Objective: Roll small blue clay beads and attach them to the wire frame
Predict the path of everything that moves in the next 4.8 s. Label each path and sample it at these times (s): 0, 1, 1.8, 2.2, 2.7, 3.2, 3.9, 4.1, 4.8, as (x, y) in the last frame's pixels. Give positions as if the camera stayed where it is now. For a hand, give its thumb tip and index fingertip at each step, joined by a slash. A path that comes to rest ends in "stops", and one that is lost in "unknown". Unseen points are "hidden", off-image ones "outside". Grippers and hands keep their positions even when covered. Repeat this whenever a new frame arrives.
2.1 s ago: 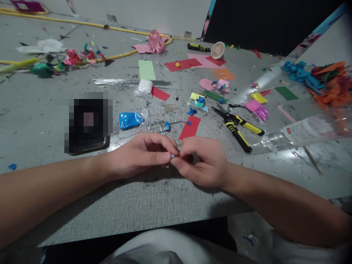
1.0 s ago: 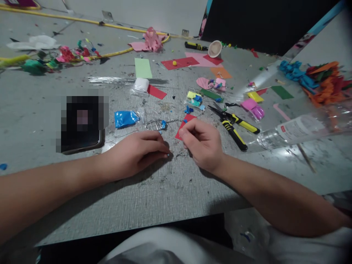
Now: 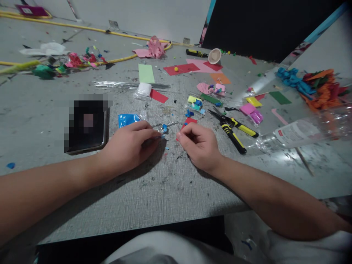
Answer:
left hand: (158, 139)/(160, 139) (164, 143)/(169, 141) (158, 139)/(162, 139) (164, 139)/(164, 134) (164, 147)/(171, 145) (163, 142)/(166, 147) (170, 153)/(164, 161) (169, 152)/(161, 162) (167, 153)/(156, 162)
right hand: (176, 136)/(182, 145) (169, 142)/(169, 147) (169, 137)/(171, 138) (170, 136)/(169, 139) (167, 143)/(166, 141) (170, 143)/(169, 145) (167, 155)/(160, 156) (164, 156)/(163, 157) (167, 153)/(163, 155)

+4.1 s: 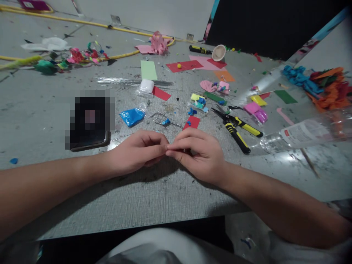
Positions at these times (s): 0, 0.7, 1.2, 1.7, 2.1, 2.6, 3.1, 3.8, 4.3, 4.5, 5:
small blue clay bead: hidden hidden hidden hidden hidden hidden (170, 145) (165, 132) stops
flattened light blue clay bit: hidden hidden (167, 154) (175, 134) (176, 130) (176, 127) (178, 130) (171, 134) (167, 132) stops
left hand: (172, 150)/(164, 160) (170, 151)/(158, 160) (168, 161)/(158, 166) (172, 157)/(170, 164) (169, 149)/(168, 149) (169, 147)/(168, 150) (171, 146)/(172, 150) (166, 135)/(166, 136) (164, 132)/(163, 141) (163, 130)/(163, 139) (164, 130)/(164, 138)
right hand: (167, 155)/(166, 155) (169, 151)/(165, 153) (162, 161)/(168, 150) (173, 134)/(173, 135) (173, 137)/(172, 130) (171, 135)/(177, 131) (178, 132)/(177, 133) (179, 146)/(168, 135) (175, 151)/(163, 131) (174, 151)/(162, 131) (174, 150)/(161, 129)

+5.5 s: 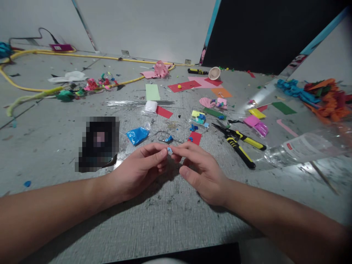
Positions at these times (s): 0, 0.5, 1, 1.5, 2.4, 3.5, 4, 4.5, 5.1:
small blue clay bead: (169, 150) (170, 152) (169, 151) (168, 149) (169, 153) (160, 154) (158, 153) (163, 152) (169, 149)
left hand: (169, 150)/(171, 154) (170, 152)/(170, 156) (170, 156)/(167, 156) (176, 152)/(175, 150) (173, 156)/(171, 158) (167, 159)/(165, 158) (167, 159)/(168, 159) (165, 153)/(170, 148) (170, 151)/(168, 150)
right hand: (178, 172)/(164, 151) (177, 175)/(165, 151) (176, 178)/(164, 152) (171, 173)/(165, 148) (176, 165)/(170, 159) unknown

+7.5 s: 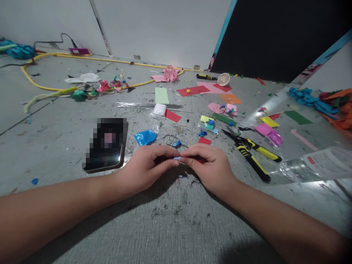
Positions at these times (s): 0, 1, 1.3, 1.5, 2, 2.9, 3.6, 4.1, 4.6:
left hand: (178, 161)/(182, 161) (178, 160)/(180, 162) (179, 160)/(179, 161) (179, 160)/(179, 163) (178, 159)/(177, 160) (180, 160)/(177, 162) (179, 159)/(180, 160) (176, 161)/(178, 162) (182, 172)/(182, 178)
right hand: (180, 158)/(179, 159) (184, 157)/(183, 157) (181, 159)/(181, 161) (180, 160)/(179, 161) (183, 154)/(179, 153) (179, 159)/(178, 160) (182, 157)/(182, 155) (180, 159)/(181, 160) (174, 175)/(176, 176)

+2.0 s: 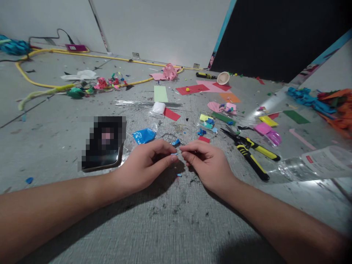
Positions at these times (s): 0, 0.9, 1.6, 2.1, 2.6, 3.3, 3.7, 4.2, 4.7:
flattened light blue clay bit: hidden hidden hidden hidden hidden hidden hidden (176, 178) (183, 165)
left hand: (176, 157)/(176, 158) (179, 159)/(176, 160) (178, 158)/(178, 159) (175, 159)/(177, 161) (181, 171)/(180, 177) (184, 173)/(178, 176) (182, 174)/(175, 178) (178, 182)/(171, 186) (180, 170)/(176, 173)
right hand: (182, 153)/(178, 152) (177, 158)/(177, 159) (181, 155)/(181, 154) (178, 157)/(179, 159) (172, 173)/(175, 175) (177, 173)/(170, 174) (176, 175)/(173, 173) (173, 183)/(180, 177) (178, 173)/(181, 163)

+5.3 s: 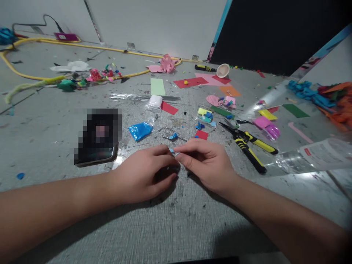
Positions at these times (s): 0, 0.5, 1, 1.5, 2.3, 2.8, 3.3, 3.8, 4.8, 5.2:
small blue clay bead: hidden hidden (177, 157) (176, 162) (176, 162) (176, 163) (176, 165) (177, 164) (177, 168) (176, 168)
flattened light blue clay bit: (177, 154) (188, 145) (184, 158) (179, 165) (178, 164) hidden hidden hidden hidden hidden
left hand: (174, 173)/(175, 172) (175, 162)/(176, 165) (179, 161)/(174, 160) (179, 166)/(176, 164) (179, 166)/(176, 165) (177, 167)/(176, 166) (177, 171)/(176, 166) (178, 168)/(178, 169) (177, 169)/(178, 170) (177, 168)/(178, 172)
right hand: (175, 157)/(173, 156) (183, 149)/(183, 157) (182, 162)/(192, 174) (175, 170)/(187, 183) (174, 170)/(187, 184) (173, 170)/(187, 183) (173, 172)/(189, 183) (173, 172)/(188, 186) (173, 177)/(193, 187) (171, 175)/(189, 188)

